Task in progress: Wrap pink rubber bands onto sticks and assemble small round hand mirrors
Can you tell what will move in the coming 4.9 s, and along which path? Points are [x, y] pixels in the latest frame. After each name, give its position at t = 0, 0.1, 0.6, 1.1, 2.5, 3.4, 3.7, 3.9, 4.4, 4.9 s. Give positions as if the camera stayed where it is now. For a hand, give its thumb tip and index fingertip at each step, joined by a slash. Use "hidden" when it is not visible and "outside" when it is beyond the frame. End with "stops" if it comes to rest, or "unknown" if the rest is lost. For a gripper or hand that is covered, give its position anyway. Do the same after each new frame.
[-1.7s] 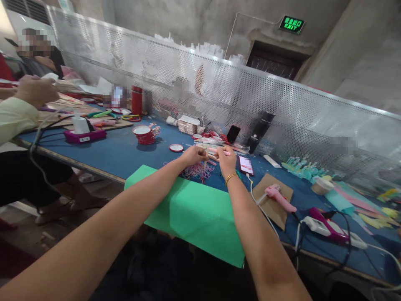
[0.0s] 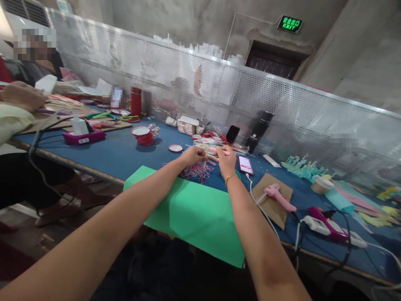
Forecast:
small wooden stick: [206, 158] [206, 158] [206, 158] [206, 158] [201, 138] [213, 148] [210, 150] [209, 152] stops
thin pink-wrapped stick: [225, 152] [226, 152] [227, 152] [227, 152] [221, 150] [235, 147] [234, 148] [234, 148] [228, 151] [227, 151]
left hand: [208, 159]/[203, 160] [208, 160]/[203, 160] [208, 160]/[203, 160] [209, 160]/[203, 160] [203, 136]/[201, 139] [214, 154]/[210, 157] [213, 154]/[209, 156] [213, 153]/[210, 154] [210, 155]/[209, 156] [209, 154]/[208, 156]
right hand: [218, 147]/[218, 152] [220, 147]/[219, 152] [220, 146]/[220, 152] [221, 145]/[220, 151] [210, 150]/[215, 147] [232, 142]/[229, 142] [231, 144]/[228, 143] [229, 145]/[226, 144] [224, 148]/[223, 150] [222, 147]/[220, 150]

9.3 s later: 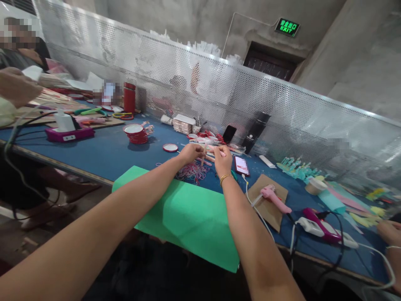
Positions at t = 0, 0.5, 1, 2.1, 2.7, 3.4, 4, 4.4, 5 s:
thin pink-wrapped stick: [221, 152] [218, 152] [219, 153] [225, 154] [212, 156] [211, 152] [215, 154] stops
right hand: [216, 147]/[214, 151] [214, 148]/[213, 152] [214, 148]/[214, 152] [220, 149]/[219, 151] [209, 153]/[208, 152] [209, 150]/[207, 148] [212, 149]/[210, 154] stops

